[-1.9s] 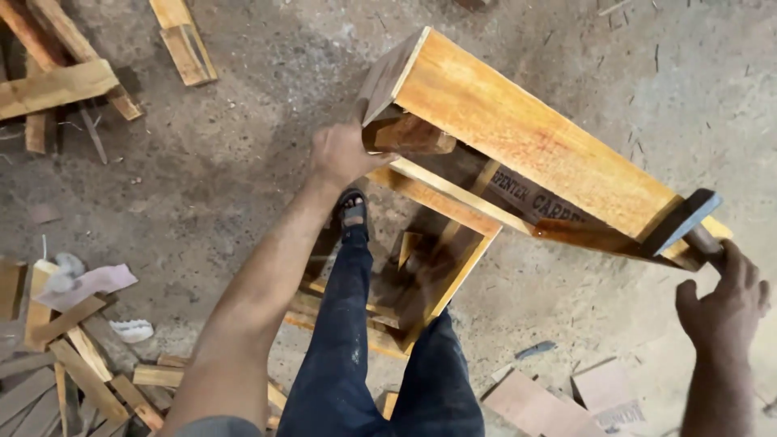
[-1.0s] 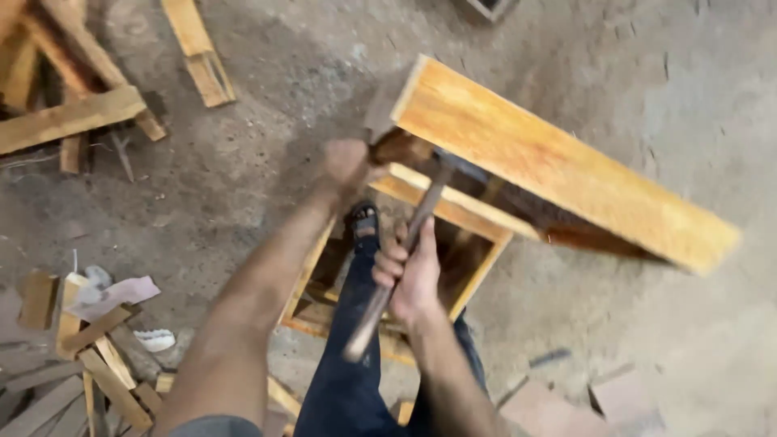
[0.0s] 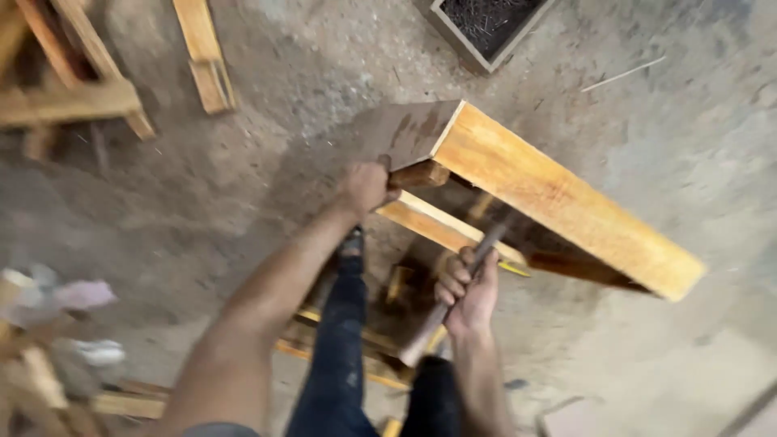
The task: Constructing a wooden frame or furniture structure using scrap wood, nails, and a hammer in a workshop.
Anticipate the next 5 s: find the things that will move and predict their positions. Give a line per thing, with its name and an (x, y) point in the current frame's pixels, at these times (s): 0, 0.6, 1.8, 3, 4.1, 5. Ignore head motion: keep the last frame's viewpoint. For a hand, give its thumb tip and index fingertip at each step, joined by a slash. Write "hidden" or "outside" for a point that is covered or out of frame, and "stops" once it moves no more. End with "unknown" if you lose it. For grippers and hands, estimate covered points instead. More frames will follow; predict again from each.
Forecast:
hammer with wooden handle: (471, 265) (449, 265) (457, 212) (457, 247) (423, 236) (413, 225)
short reddish-brown wooden strut: (415, 176) (416, 172) (414, 163) (418, 171) (432, 156) (431, 155)
left hand: (401, 193)/(386, 170) (404, 189)/(386, 165) (407, 177)/(390, 157) (413, 184)/(397, 162) (434, 168)/(420, 148) (437, 165)/(416, 142)
right hand: (476, 245)/(453, 257) (463, 272)/(439, 288) (455, 255)/(469, 248) (475, 250)/(452, 274) (416, 234)/(427, 225) (421, 233)/(431, 231)

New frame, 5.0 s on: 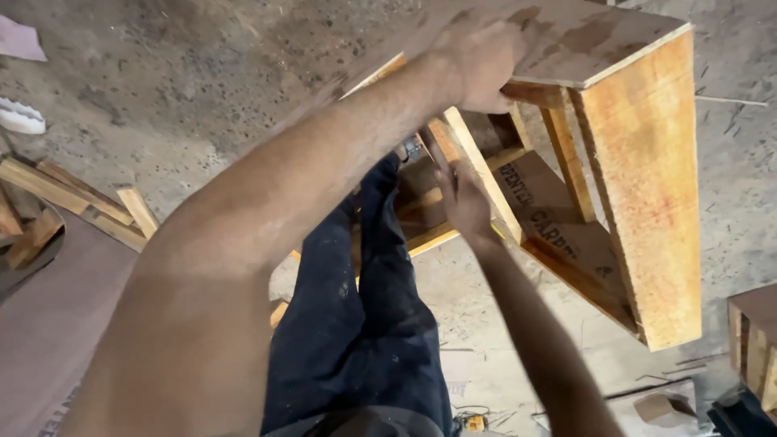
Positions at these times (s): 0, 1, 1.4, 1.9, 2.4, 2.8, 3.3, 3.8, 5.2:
hammer with wooden handle: (437, 158) (442, 217) (498, 238) (579, 234) (479, 246) (470, 246) (549, 236) (587, 239) (544, 230)
short reddish-brown wooden strut: (528, 93) (501, 91) stops
handful of metal nails: hidden hidden hidden (576, 62) (436, 225) (422, 217) hidden hidden hidden
left hand: (515, 108)/(508, 63) (404, 176)/(413, 196) (450, 211)/(452, 207) (603, 93)/(611, 79) (474, 187)/(503, 171) (444, 157)/(445, 188) (514, 155)/(520, 144) (566, 99)/(574, 87) (485, 116)/(513, 23)
right hand: (443, 172)/(451, 174) (411, 242)/(412, 237) (450, 252)/(448, 259) (537, 270)/(519, 253) (431, 258)/(436, 253) (419, 263)/(423, 266) (504, 262)/(488, 246) (586, 293)/(522, 287) (561, 249)/(514, 265)

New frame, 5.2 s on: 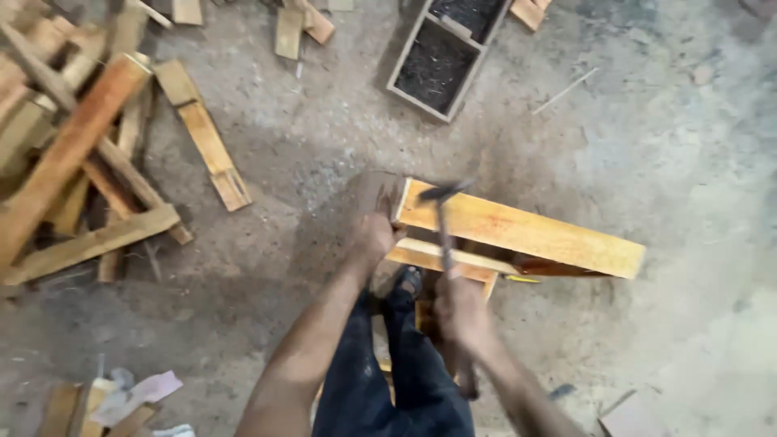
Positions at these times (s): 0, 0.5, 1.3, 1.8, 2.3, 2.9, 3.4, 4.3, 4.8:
hammer with wooden handle: (447, 259) (457, 256) (444, 254) (446, 241) (439, 253) (450, 251) (456, 251) (452, 237) (527, 248)
handful of metal nails: hidden hidden (405, 276) (402, 263) (403, 260) (413, 260) (415, 264) hidden hidden
left hand: (397, 224)/(374, 182) (397, 223)/(381, 182) (402, 256)/(415, 244) (393, 244)/(404, 239) (389, 231)/(403, 235) (412, 253)/(421, 235) (409, 254)/(417, 255) (405, 197)/(406, 189) (382, 218)/(373, 197)
right hand: (462, 261)/(450, 286) (436, 278)/(423, 298) (416, 281)/(415, 281) (419, 272)/(418, 277) (414, 282)/(417, 282) (422, 277)/(424, 276) (427, 277)/(425, 279) (457, 262)/(442, 281) (503, 277)/(477, 287)

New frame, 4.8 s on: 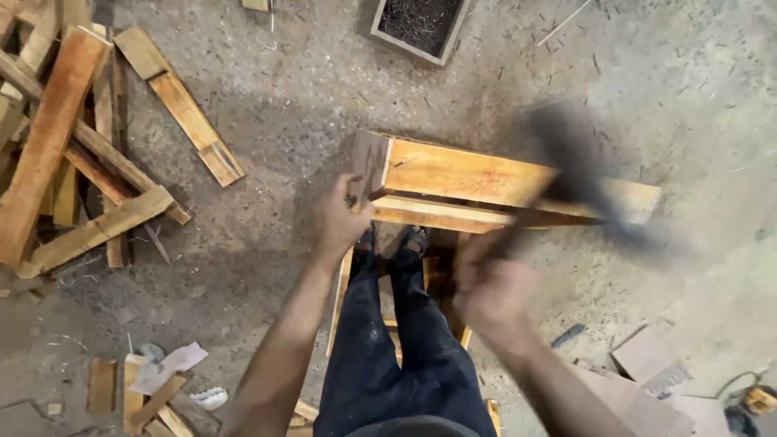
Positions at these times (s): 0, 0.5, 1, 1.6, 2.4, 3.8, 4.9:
hammer with wooden handle: (524, 218) (456, 225) (691, 238) (444, 270) (453, 284) (411, 221) (404, 241)
handful of metal nails: hidden hidden hidden (394, 267) (420, 291) hidden hidden
left hand: (374, 194)/(363, 173) (393, 186)/(366, 150) (395, 192)/(370, 160) (380, 248)/(402, 238) (407, 269)/(421, 274) (367, 211)/(368, 205) (355, 201)/(360, 191)
right hand: (499, 253)/(473, 263) (492, 222)/(490, 227) (473, 228)/(465, 240) (426, 292)/(427, 293) (432, 305)/(431, 307) (404, 234)/(403, 240) (396, 259)/(383, 265)

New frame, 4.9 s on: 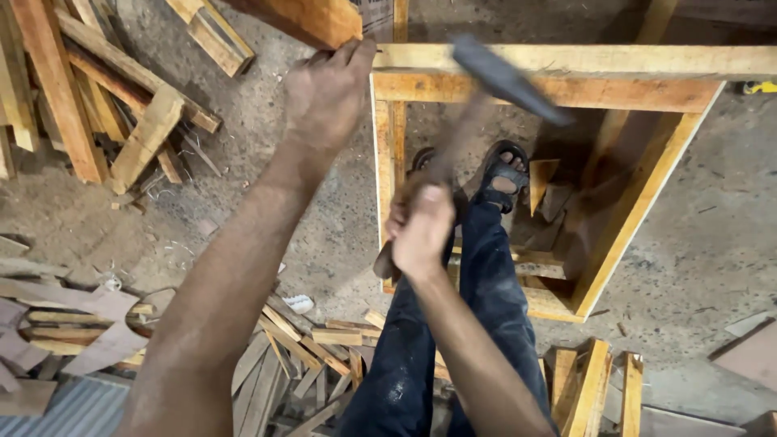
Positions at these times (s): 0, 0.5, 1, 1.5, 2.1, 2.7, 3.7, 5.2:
hammer with wooden handle: (452, 143) (457, 168) (434, 145) (437, 128) (481, 137) (453, 122) (410, 231) outside
handful of metal nails: hidden hidden hidden hidden hidden hidden (281, 215) (315, 11)
left hand: (353, 66)/(362, 41) (367, 72)/(296, 43) (371, 67)/(326, 66) (370, 66)/(336, 66) (374, 65)/(330, 51) (338, 22)/(296, 5) (268, 203)/(286, 153) outside
right hand: (431, 182)/(410, 193) (455, 196)/(432, 210) (424, 190)/(407, 201) (418, 170)/(399, 184) (425, 173)/(408, 185) (419, 165)/(399, 183) (379, 276)/(387, 278) outside

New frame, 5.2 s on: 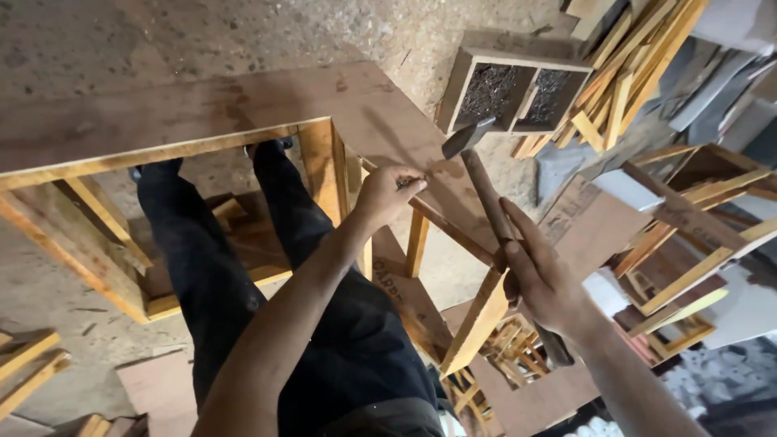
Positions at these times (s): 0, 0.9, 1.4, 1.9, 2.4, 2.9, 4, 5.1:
hammer with wooden handle: (495, 216) (472, 239) (514, 185) (506, 190) (486, 230) (533, 133) (479, 292) (448, 311)
handful of metal nails: (408, 182) hidden hidden (417, 196) hidden hidden hidden hidden
left hand: (425, 185)/(425, 178) (391, 166)/(397, 191) (407, 178)/(400, 177) (430, 187)/(428, 187) (402, 168)/(402, 190) (404, 159)/(404, 172) (138, 314)/(217, 293) outside
right hand: (509, 245)/(504, 206) (545, 185)/(548, 171) (536, 196)/(536, 148) (504, 216)/(498, 176) (533, 228)/(541, 191) (531, 190)/(540, 155) (458, 322)/(456, 331) (456, 307)/(432, 300)

